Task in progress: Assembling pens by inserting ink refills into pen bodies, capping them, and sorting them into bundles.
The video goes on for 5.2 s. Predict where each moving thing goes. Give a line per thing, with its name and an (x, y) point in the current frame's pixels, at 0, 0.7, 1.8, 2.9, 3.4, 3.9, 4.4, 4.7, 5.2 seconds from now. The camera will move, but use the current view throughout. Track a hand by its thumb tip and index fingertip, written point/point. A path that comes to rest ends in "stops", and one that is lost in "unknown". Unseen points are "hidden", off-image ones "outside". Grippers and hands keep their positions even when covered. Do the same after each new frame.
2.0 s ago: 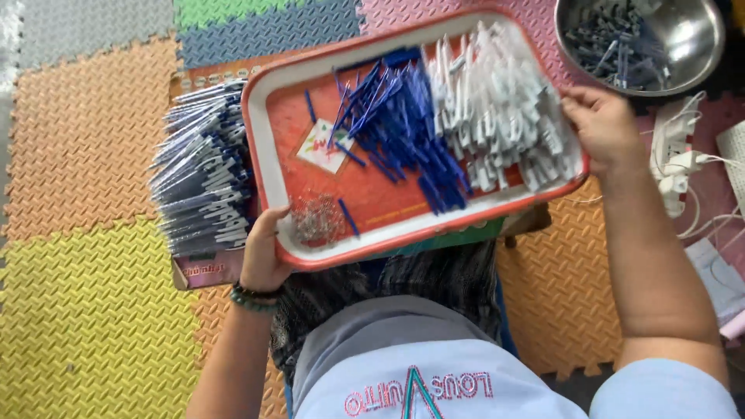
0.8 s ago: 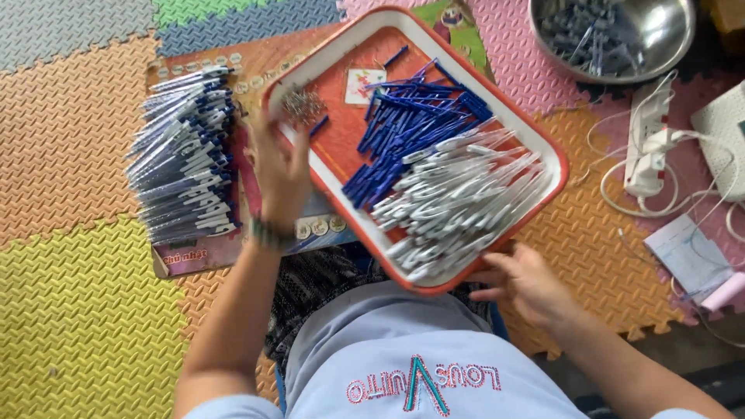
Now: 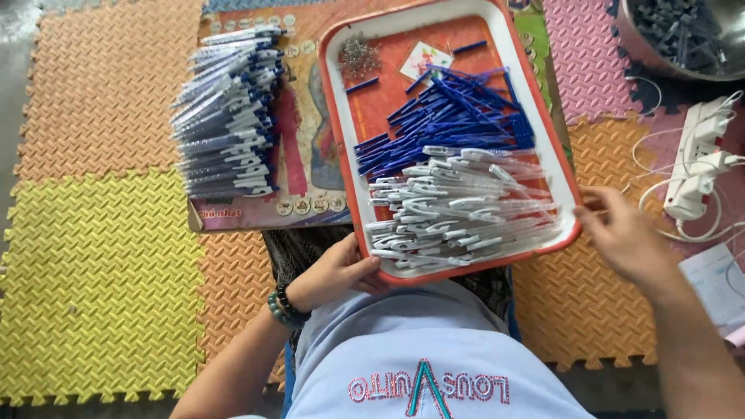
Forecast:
red and white tray of pen parts: (448, 137) (450, 117) (450, 115) (435, 106) stops
bundle of assembled blue and white pens: (228, 114) (228, 114) (228, 114) (228, 114) (218, 118) (231, 118) (236, 110) (231, 93) (206, 15)
left hand: (380, 261)/(383, 249) (309, 150)/(285, 136) (323, 41)/(322, 34) (190, 216)/(205, 201) (200, 163)/(219, 156) (194, 96)/(223, 136) (199, 62)/(221, 105) (230, 43)/(229, 76) outside
right hand: (576, 210)/(579, 197) (462, 243)/(456, 249) (333, 209)/(318, 218) (173, 62)/(183, 62) (162, 67)/(212, 37) (200, 115)/(236, 78) (221, 92)/(235, 85) (207, 85)/(224, 84) outside

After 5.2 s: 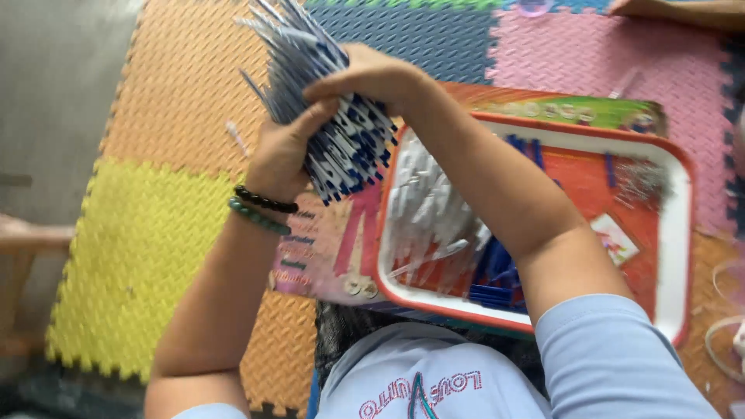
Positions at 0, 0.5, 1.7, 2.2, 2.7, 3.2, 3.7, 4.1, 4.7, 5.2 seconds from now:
red and white tray of pen parts: (536, 227) (536, 227) (536, 227) (536, 227) (536, 227) (536, 227) (536, 227) (536, 227) (560, 248) (559, 255)
bundle of assembled blue and white pens: (326, 111) (739, 111) outside hidden hidden hidden hidden hidden hidden hidden
assembled blue and white pen: hidden (315, 183) (315, 183) (315, 183) (315, 183) (379, 188) (679, 212) outside hidden hidden
clear pen barrel with white clip: (237, 139) (237, 139) (237, 139) (237, 139) (154, 113) (256, 99) hidden hidden hidden hidden
left hand: (332, 104)/(328, 84) outside (685, 2)/outside (132, 97)/(139, 98) (199, 148)/(184, 141) (279, 140)/(272, 134) (567, 260)/(610, 210) (555, 287)/(578, 257) (412, 227)/(409, 204) (404, 236)/(401, 214)
right hand: (307, 98)/(308, 83) outside outside unknown

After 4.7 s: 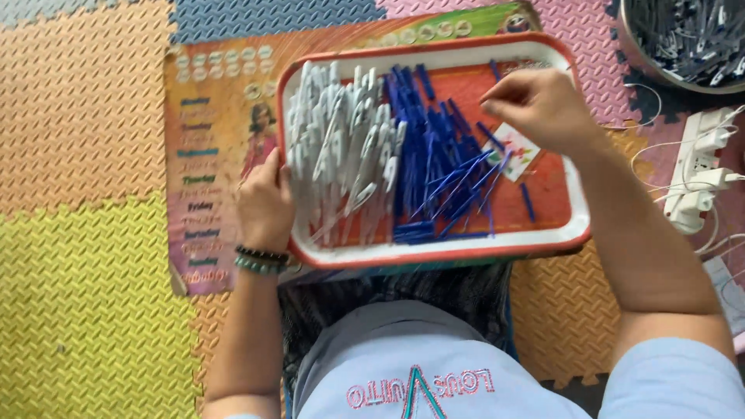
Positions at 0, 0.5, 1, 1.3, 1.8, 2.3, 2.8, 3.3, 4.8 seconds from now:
red and white tray of pen parts: (433, 151) (431, 158) (431, 184) stops
clear pen barrel with white clip: hidden hidden (382, 182) (369, 181) (367, 217) (389, 216) (396, 218) stops
left hand: (283, 168)/(277, 146) (284, 182)/(276, 161) (385, 200)/(378, 168) (377, 189)/(377, 170) (375, 227)/(375, 209) (398, 233)/(397, 211) (398, 233)/(398, 209) (397, 234)/(397, 209) (402, 241)/(402, 214)
right hand: (485, 105)/(484, 96) (385, 174)/(388, 161) (395, 163)/(403, 158) (508, 91)/(511, 86) (525, 102)/(513, 94) (430, 179)/(430, 164) (403, 207)/(405, 191) (411, 214)/(407, 206) (474, 155)/(485, 157)

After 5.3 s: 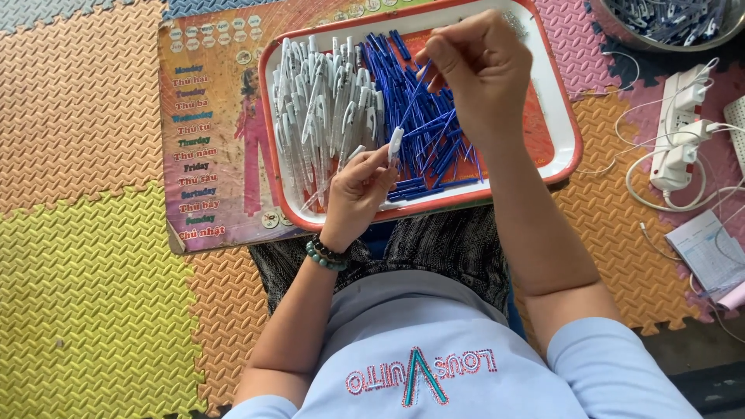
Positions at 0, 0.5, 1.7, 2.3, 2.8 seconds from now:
clear pen barrel with white clip: (392, 152) (378, 147) (383, 145) stops
short blue pen plunger: hidden hidden (398, 110) (412, 99) (403, 112)
left hand: (394, 175)/(393, 145) (382, 166)/(378, 139) (385, 167)/(383, 141) stops
right hand: (429, 43)/(438, 46) (423, 77)/(415, 78) (411, 98)/(405, 96) (407, 113)/(412, 88) (409, 97)/(407, 90)

